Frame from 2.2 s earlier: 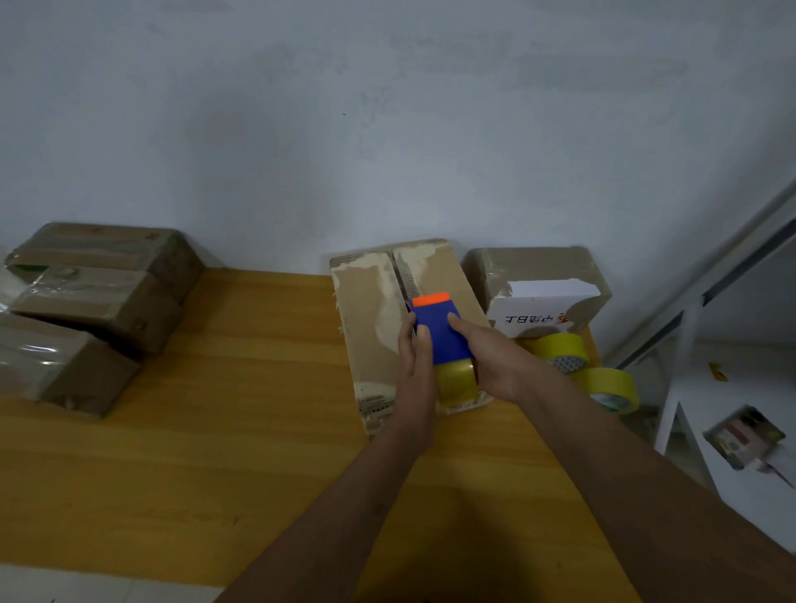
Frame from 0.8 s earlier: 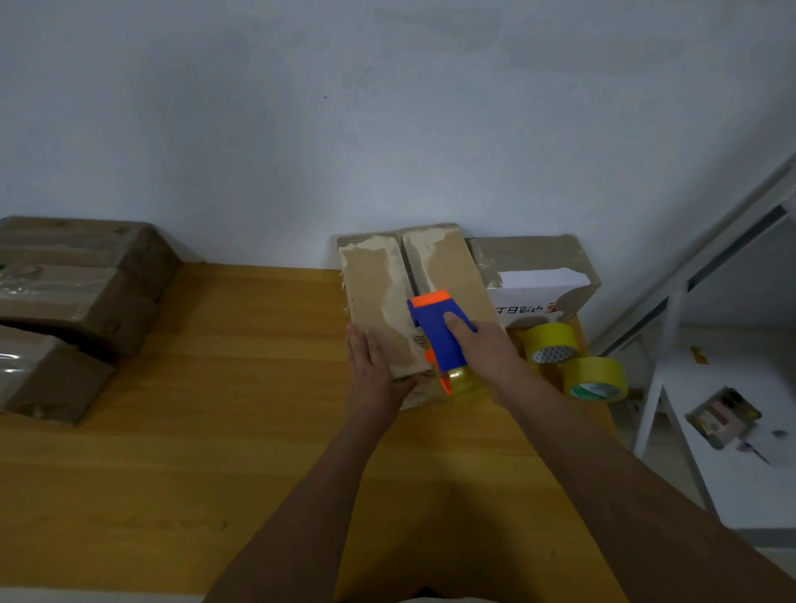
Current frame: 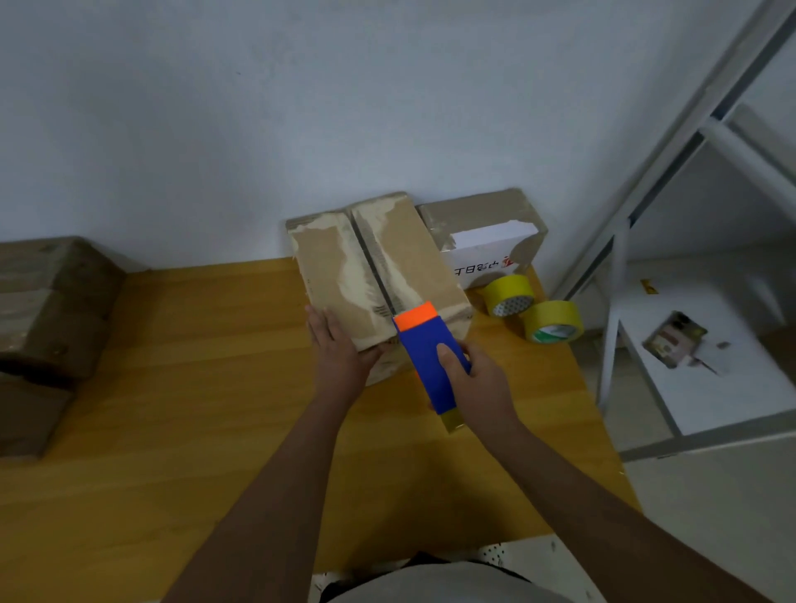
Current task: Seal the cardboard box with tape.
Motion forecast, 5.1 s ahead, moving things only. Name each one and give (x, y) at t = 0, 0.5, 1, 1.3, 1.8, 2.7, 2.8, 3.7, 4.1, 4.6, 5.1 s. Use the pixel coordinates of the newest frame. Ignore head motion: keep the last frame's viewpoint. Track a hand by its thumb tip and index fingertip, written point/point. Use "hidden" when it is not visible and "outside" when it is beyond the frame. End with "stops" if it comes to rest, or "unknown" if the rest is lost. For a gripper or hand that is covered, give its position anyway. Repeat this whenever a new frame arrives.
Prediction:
blue and orange tape dispenser: (434, 361) (445, 393) (456, 433) (450, 443) (432, 425) (424, 392) (428, 391) (499, 402) (522, 388) (514, 383) (514, 383)
left hand: (383, 345)/(323, 310) (383, 345)/(322, 309) (386, 348)/(323, 311) (387, 346)/(324, 309) (384, 333)/(345, 285) (422, 339)/(417, 292) (423, 341)/(419, 294) (419, 341)/(418, 292) (407, 358)/(413, 307) (384, 360)/(375, 309) (337, 306)/(297, 296)
right hand: (441, 346)/(443, 344) (448, 380)/(448, 377) (464, 420)/(462, 409) (461, 432)/(462, 422) (437, 412)/(448, 407) (431, 379)/(440, 389) (435, 372)/(442, 390) (503, 390)/(522, 387) (504, 390)/(512, 374) (398, 370)/(388, 370) (428, 290)/(440, 276)

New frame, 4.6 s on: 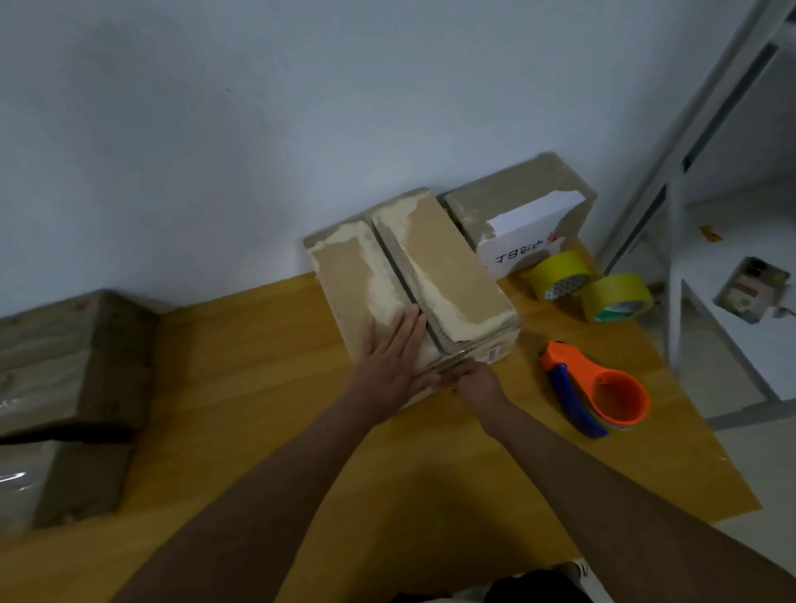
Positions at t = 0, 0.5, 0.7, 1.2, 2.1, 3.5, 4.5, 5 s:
worn cardboard box with torn flaps: (410, 288) (403, 293) (397, 298) (394, 306) (402, 308) (396, 308) (400, 314) (400, 314)
left hand: (439, 376)/(418, 319) (378, 327)/(332, 319) (389, 333)/(330, 325) (414, 369)/(330, 329) (331, 275)/(313, 266) (425, 387)/(363, 325) (417, 382)/(385, 328) (402, 403)/(399, 360)
right hand: (452, 379)/(440, 379) (474, 291)/(483, 271) (450, 315)/(476, 282) (434, 363)/(485, 296) (407, 272)/(433, 233) (425, 365)/(454, 298) (522, 372)/(536, 338) (581, 403)/(599, 395)

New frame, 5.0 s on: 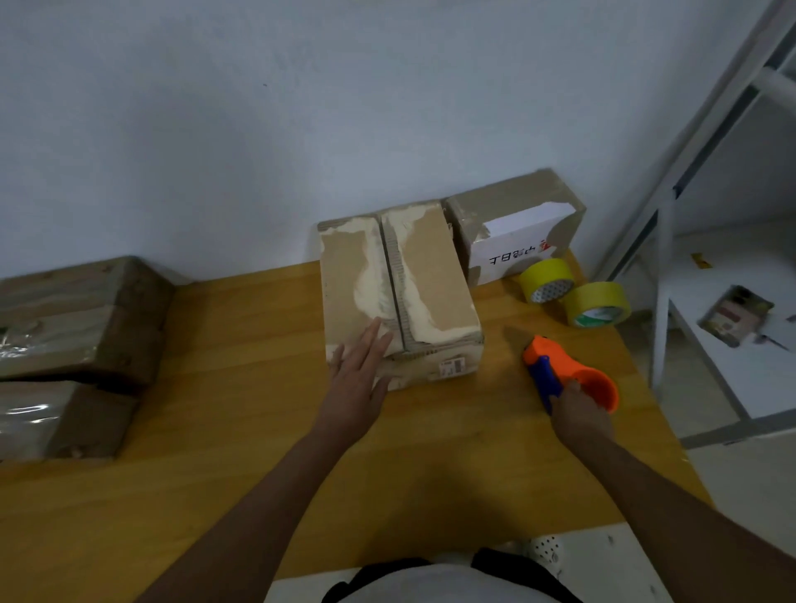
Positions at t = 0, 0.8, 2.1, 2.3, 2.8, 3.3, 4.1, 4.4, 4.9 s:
blue and orange tape dispenser: (568, 378) (507, 378) (493, 355) (490, 351) (539, 340) (542, 333) (519, 352) (518, 358) (515, 360)
left hand: (388, 372)/(389, 333) (451, 324)/(459, 350) (290, 356)/(292, 370) (291, 356)/(289, 370) (297, 353)/(298, 366) (334, 354)/(310, 364) (314, 347)/(294, 355) (314, 347)/(294, 353) (315, 349)/(261, 343)
right hand: (555, 396)/(573, 392) (515, 346)/(523, 383) (473, 332)/(514, 350) (471, 331)/(503, 342) (519, 319)/(557, 334) (524, 310)/(551, 321) (504, 331)/(548, 347) (505, 338)/(546, 354) (501, 339)/(543, 357)

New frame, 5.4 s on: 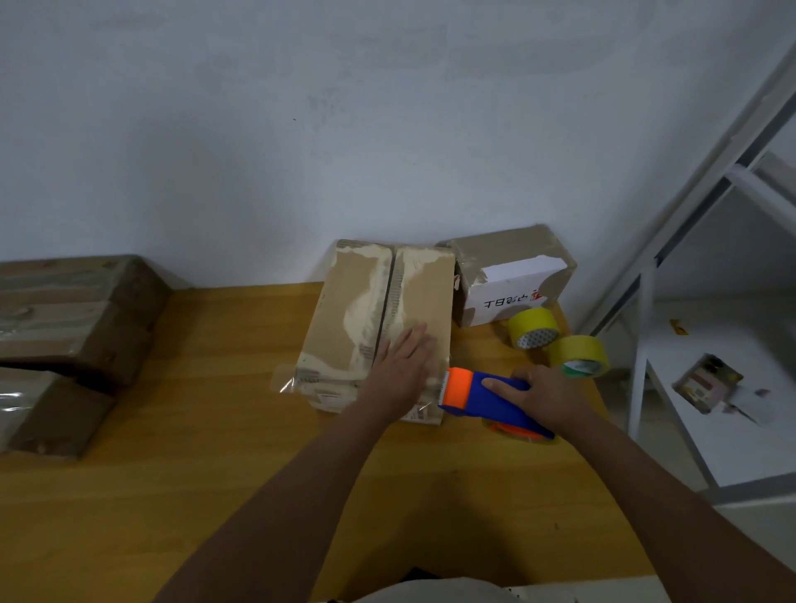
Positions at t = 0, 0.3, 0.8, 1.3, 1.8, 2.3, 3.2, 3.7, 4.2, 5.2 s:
blue and orange tape dispenser: (496, 402) (498, 402) (505, 405) (543, 409) (525, 414) (518, 410) (510, 447) stops
left hand: (424, 360)/(431, 330) (428, 367)/(432, 332) (427, 367)/(432, 334) (441, 382)/(433, 335) (447, 381)/(433, 333) (445, 382)/(435, 334) (443, 376)/(435, 334) (435, 364)/(435, 331) (403, 398)/(419, 355) (441, 399)/(446, 352)
right hand: (486, 379)/(516, 401) (494, 381)/(499, 383) (506, 385)/(502, 386) (545, 392)/(537, 390) (526, 394)/(532, 391) (522, 400)/(537, 392) (484, 389)/(500, 375) (488, 391)/(511, 379) (491, 392)/(510, 375) (487, 392)/(505, 370)

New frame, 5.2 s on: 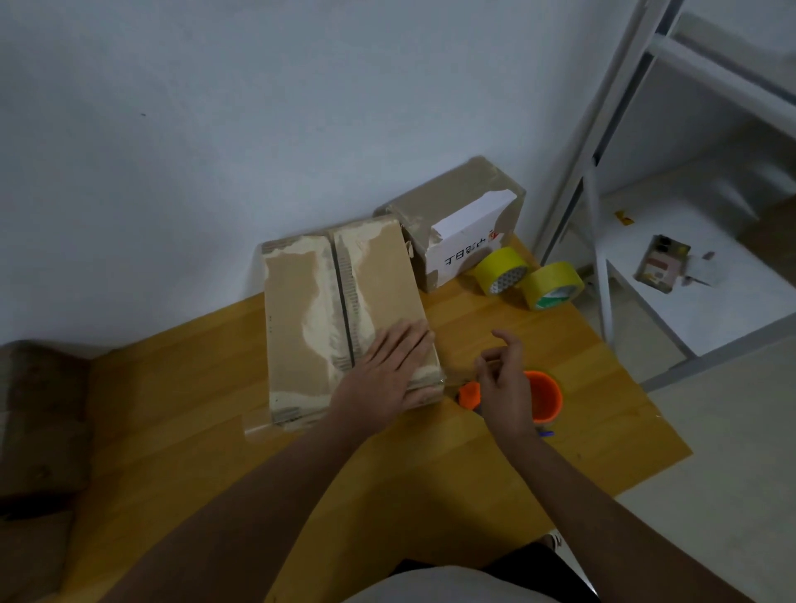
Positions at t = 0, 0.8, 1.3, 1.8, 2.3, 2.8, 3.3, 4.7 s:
left hand: (438, 388)/(426, 333) (433, 384)/(423, 333) (436, 389)/(422, 334) (432, 388)/(427, 325) (222, 407)/(232, 406) (249, 422)/(257, 432) (256, 412)/(265, 418) (279, 407)/(246, 361)
right hand: (480, 360)/(492, 331) (438, 350)/(436, 337) (436, 385)/(435, 343) (431, 381)/(435, 329) (302, 414)/(281, 377) (298, 415)/(287, 377) (299, 413)/(286, 376) (345, 342)/(348, 303)

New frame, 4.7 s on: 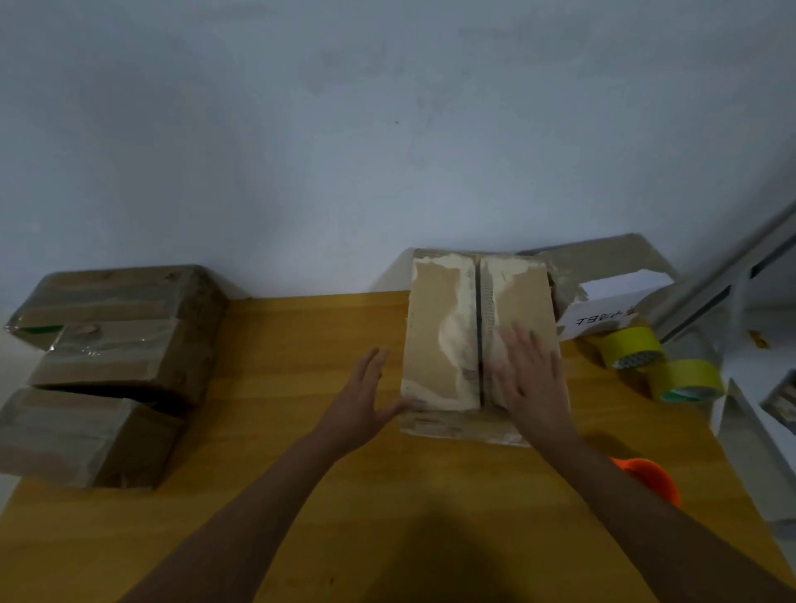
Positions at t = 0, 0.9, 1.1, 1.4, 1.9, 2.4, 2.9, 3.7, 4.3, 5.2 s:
worn cardboard box with torn flaps: (481, 346) (430, 381) (418, 378) (415, 383) (400, 400) (420, 392) (439, 369) (453, 350) stops
blue and orange tape dispenser: (641, 480) (641, 480) (641, 480) (641, 480) (641, 480) (641, 480) (641, 480) (613, 478) (618, 448) (582, 452)
left hand: (411, 398)/(388, 347) (370, 343)/(349, 316) (340, 393)/(305, 383) (329, 378)/(310, 370) (318, 425)/(295, 423) (386, 439)/(361, 391) (442, 455)/(393, 373) (466, 445)/(477, 398) (522, 446)/(530, 433) (523, 405)/(529, 416)
right hand: (494, 362)/(500, 327) (496, 410)/(489, 399) (514, 367)/(530, 344) (519, 375)/(526, 383) (491, 336)/(498, 335) (505, 422)/(506, 400) (474, 440)/(516, 372) (606, 495)/(623, 474) (646, 445)/(635, 426) (611, 436)/(593, 434)

